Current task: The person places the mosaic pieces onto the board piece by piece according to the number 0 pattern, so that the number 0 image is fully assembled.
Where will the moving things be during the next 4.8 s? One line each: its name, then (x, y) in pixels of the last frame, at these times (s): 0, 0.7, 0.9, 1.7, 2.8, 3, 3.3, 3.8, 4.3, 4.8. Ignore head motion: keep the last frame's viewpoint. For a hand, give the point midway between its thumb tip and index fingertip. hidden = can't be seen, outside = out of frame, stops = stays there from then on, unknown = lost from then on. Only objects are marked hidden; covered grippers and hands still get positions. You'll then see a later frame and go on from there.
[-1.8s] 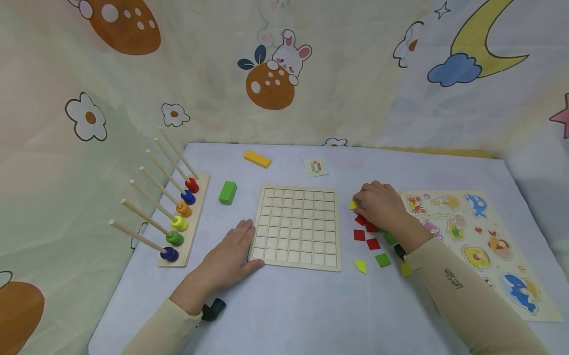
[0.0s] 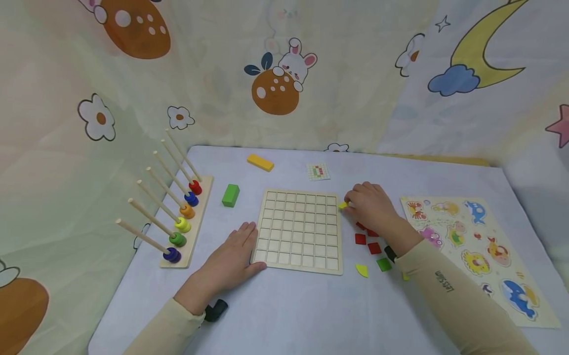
yellow quarter-circle mosaic piece: (343, 206) (326, 205) (317, 205) (299, 202) (287, 205) stops
right hand: (349, 209) (332, 208) (324, 209) (305, 207) (293, 208) (292, 208) (293, 209) (291, 209) (294, 205) (310, 195)

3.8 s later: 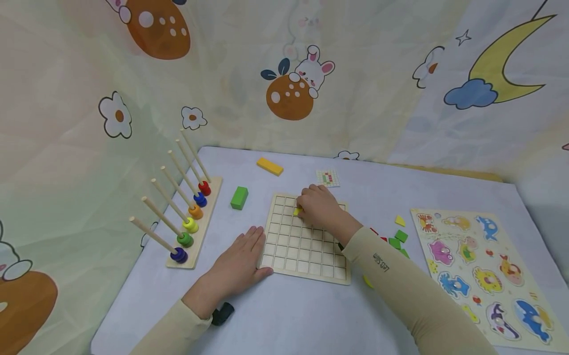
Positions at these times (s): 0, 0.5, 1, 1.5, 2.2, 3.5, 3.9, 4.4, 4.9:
right hand: (301, 214) (304, 210) (320, 202) (348, 193) (384, 198) (403, 223) (404, 224) (403, 224) (397, 218)

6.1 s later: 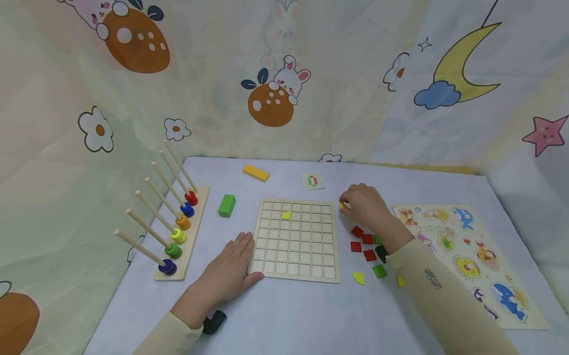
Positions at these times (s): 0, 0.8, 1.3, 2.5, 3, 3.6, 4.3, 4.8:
yellow quarter-circle mosaic piece: (342, 207) (309, 211) (304, 215) stops
right hand: (344, 209) (310, 216) (306, 219) (319, 211) (346, 213) (358, 228) (363, 236) (360, 235)

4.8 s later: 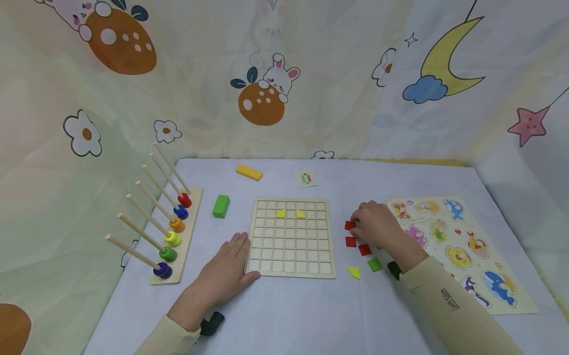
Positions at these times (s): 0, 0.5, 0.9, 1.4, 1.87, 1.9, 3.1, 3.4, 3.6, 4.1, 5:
red square mosaic piece: (349, 226) (347, 224) (333, 218) (316, 215) (301, 212) (300, 212) (291, 213) stops
right hand: (354, 230) (353, 229) (338, 223) (321, 219) (306, 215) (305, 215) (295, 217) (295, 217) (295, 216) (303, 209) (337, 209)

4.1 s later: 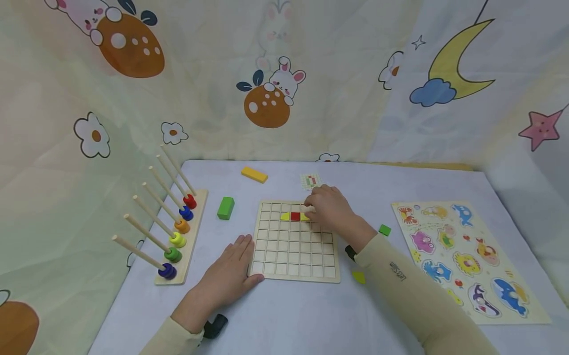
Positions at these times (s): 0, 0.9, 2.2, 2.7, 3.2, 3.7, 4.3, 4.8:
red square mosaic piece: (356, 245) (356, 245) (355, 245) (355, 245) (355, 245) (349, 240) (334, 233) (318, 227)
right hand: (308, 212) (342, 212) (359, 246) (360, 250) (359, 250) (354, 243) (338, 237) (322, 232)

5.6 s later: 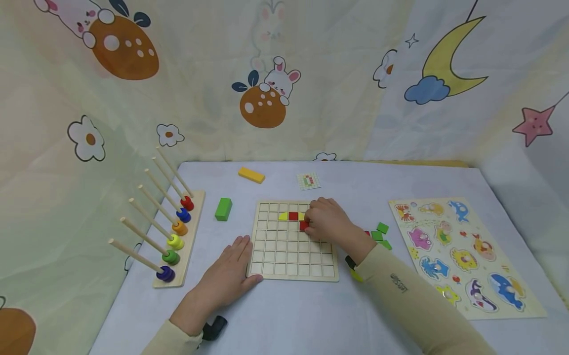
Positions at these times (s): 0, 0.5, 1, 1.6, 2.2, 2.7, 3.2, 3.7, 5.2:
red square mosaic piece: (367, 234) (367, 234) (367, 234) (367, 234) (367, 234) (367, 234) (367, 234) (365, 235) (349, 229)
right hand: (308, 229) (307, 230) (307, 229) (308, 227) (334, 217) (354, 221) (365, 229) (368, 237) (354, 233)

